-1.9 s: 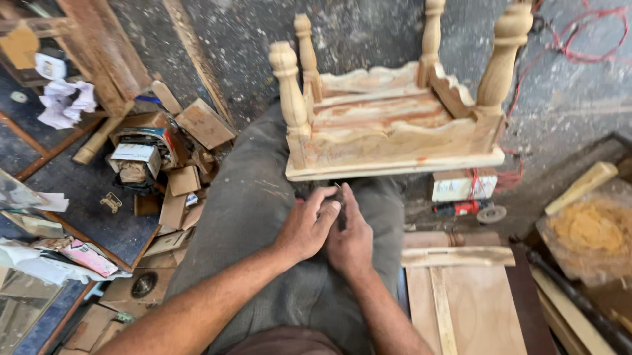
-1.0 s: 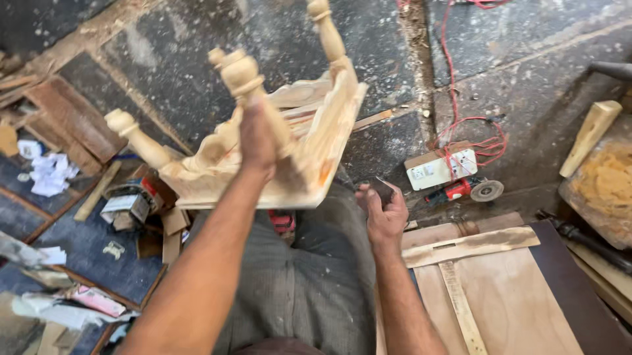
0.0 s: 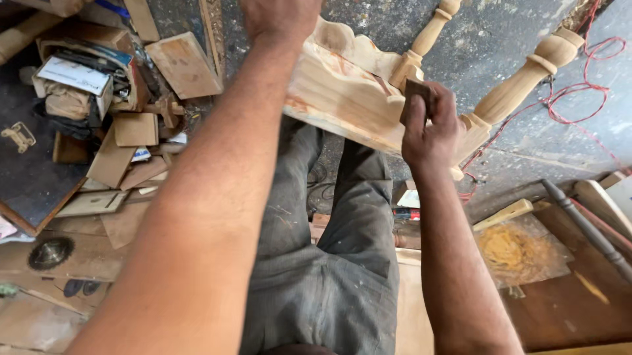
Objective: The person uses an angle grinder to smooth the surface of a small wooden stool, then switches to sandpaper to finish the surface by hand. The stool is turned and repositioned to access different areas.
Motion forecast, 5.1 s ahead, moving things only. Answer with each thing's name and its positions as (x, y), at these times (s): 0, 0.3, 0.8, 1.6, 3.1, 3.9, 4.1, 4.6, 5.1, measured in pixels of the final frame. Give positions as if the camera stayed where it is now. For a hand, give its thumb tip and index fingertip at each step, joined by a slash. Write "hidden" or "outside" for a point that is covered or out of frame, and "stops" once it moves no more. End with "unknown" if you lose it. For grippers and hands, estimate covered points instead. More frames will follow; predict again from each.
small wooden stool with turned legs: (365, 84) (365, 93) (395, 86) (374, 96) (371, 91) (379, 104) (377, 99) (359, 93) (359, 93)
piece of brown sandpaper: (415, 100) (383, 93) (363, 91) (342, 72) hidden hidden hidden (414, 126) (342, 103)
left hand: outside outside outside outside outside outside outside (353, 48)/(345, 55) (350, 86)/(337, 86)
right hand: (419, 109)/(422, 98) (384, 80)/(398, 59) (346, 101)/(363, 81) (350, 84)/(347, 67) (337, 83)/(335, 67) (346, 73)/(348, 55) (348, 80)/(346, 64) (399, 138)/(416, 120) (427, 151)/(470, 129)

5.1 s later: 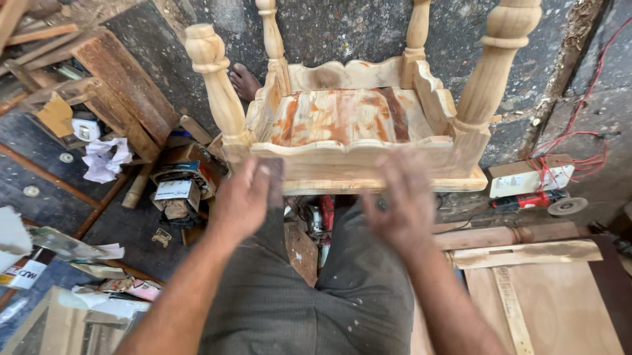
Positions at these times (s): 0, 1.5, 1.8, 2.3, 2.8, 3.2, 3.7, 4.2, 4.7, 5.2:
small wooden stool with turned legs: (346, 123) (362, 140) (359, 132) (362, 139) (366, 130) (372, 132) (372, 131) (386, 135) (380, 136) (387, 135)
piece of brown sandpaper: (272, 179) hidden hidden hidden (281, 156) (298, 145) hidden hidden hidden hidden
left hand: (264, 167)/(266, 165) (288, 140)/(278, 137) (287, 140)/(274, 137) (287, 129)/(278, 121) (281, 165)/(280, 147) (306, 150)/(297, 145) (352, 142)/(343, 137) (361, 134)/(350, 134) (351, 137)/(341, 134) (336, 136)/(327, 133)
right hand: (360, 186)/(377, 153) (393, 122)/(412, 94) (389, 125)/(408, 98) (395, 125)/(411, 102) (393, 121)/(411, 98) (393, 123)/(410, 100) (391, 126)/(408, 104) (403, 123)/(422, 101) (397, 128)/(415, 105) (399, 129)/(417, 105)

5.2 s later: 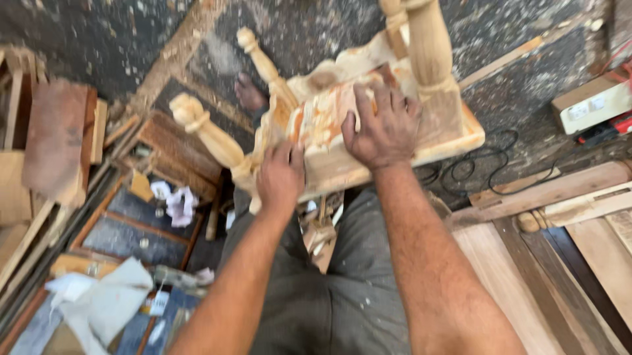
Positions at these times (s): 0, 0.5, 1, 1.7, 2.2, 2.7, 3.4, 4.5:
small wooden stool with turned legs: (341, 123) (336, 124) (281, 124) (248, 145) (278, 126) (275, 139) (286, 132) (298, 128)
piece of brown sandpaper: hidden hidden (294, 221) (319, 182) (300, 145) (318, 160) (311, 164) (358, 143)
left hand: (297, 140)/(291, 138) (279, 140)/(275, 137) (284, 236)/(284, 215) (235, 153)/(236, 147) (265, 134)/(263, 133) (256, 129)/(255, 132) (264, 134)/(262, 135) (266, 136)/(261, 139)
right hand: (347, 115)/(354, 87) (350, 118)/(357, 87) (292, 237)/(301, 201) (316, 169)/(318, 163) (293, 145)/(308, 143) (301, 142)/(315, 150) (301, 141)/(314, 148) (343, 135)/(349, 137)

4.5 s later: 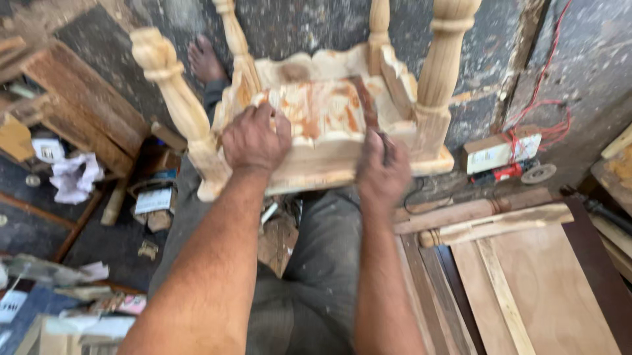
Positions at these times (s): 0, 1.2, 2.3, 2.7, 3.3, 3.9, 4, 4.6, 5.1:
small wooden stool with turned legs: (318, 118) (286, 112) (301, 106) (300, 112) (293, 103) (322, 109) (327, 110) (343, 111) (336, 104)
piece of brown sandpaper: (381, 148) (326, 151) (401, 142) (382, 124) (382, 164) (372, 130) (372, 130) (377, 135) (381, 138)
left hand: (278, 118)/(267, 119) (285, 107)/(271, 108) (291, 103)/(280, 106) (289, 107)/(278, 111) (306, 127)/(297, 112) (382, 132)/(384, 121) (384, 124)/(383, 112) (373, 138)/(368, 123) (383, 122)/(381, 109)
right hand: (370, 137)/(371, 141) (342, 166)/(336, 148) (416, 130)/(415, 134) (385, 109)/(396, 112) (386, 149)/(395, 159) (455, 70)/(473, 55) (446, 59)/(457, 49) (430, 72)/(443, 66) (444, 53)/(456, 49)

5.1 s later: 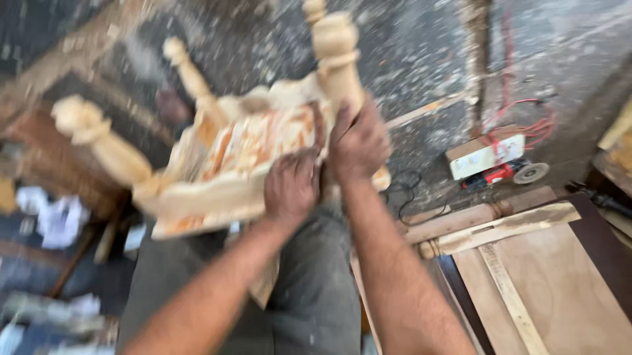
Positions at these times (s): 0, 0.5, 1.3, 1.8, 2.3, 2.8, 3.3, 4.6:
small wooden stool with turned legs: (257, 148) (241, 156) (239, 167) (232, 175) (278, 153) (273, 157) (270, 153) (263, 137)
piece of brown sandpaper: (312, 173) (252, 189) (153, 215) (144, 170) hidden hidden hidden hidden
left hand: (312, 157)/(309, 144) (200, 239)/(210, 229) (131, 203)/(153, 188) (118, 156)/(140, 151) (200, 197)/(196, 180) (231, 192)/(225, 175) (234, 194)/(228, 177) (286, 159)/(285, 134)
right hand: (349, 87)/(369, 78) (338, 121)/(331, 126) (177, 201)/(200, 193) (239, 175)/(246, 161) (297, 135)/(326, 141) (279, 143)/(315, 140) (275, 144)/(309, 142) (325, 86)/(371, 64)

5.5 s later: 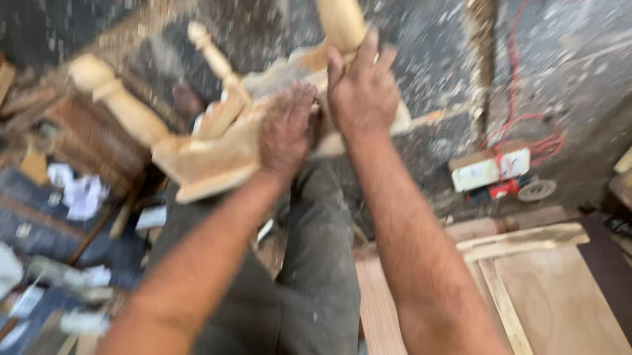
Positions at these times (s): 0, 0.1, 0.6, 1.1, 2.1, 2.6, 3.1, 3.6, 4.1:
small wooden stool with turned legs: (281, 113) (285, 120) (281, 111) (273, 123) (272, 127) (282, 113) (265, 103) (265, 108) (250, 134)
piece of brown sandpaper: (312, 123) (300, 134) (306, 126) hidden hidden hidden hidden hidden (182, 195)
left hand: (311, 118)/(312, 95) (309, 118)/(308, 96) (310, 117)/(305, 93) (314, 116)/(307, 89) (292, 112)/(291, 87) (212, 152)/(202, 129) (215, 161)/(209, 138) (252, 149)/(259, 135) (161, 184)/(180, 179)
right hand: (328, 58)/(377, 37) (328, 53)/(379, 28) (327, 50)/(373, 29) (342, 47)/(382, 30) (356, 51)/(384, 31) (345, 38)/(379, 18) (347, 27)/(384, 14) (354, 34)/(372, 35) (345, 110)/(349, 103)

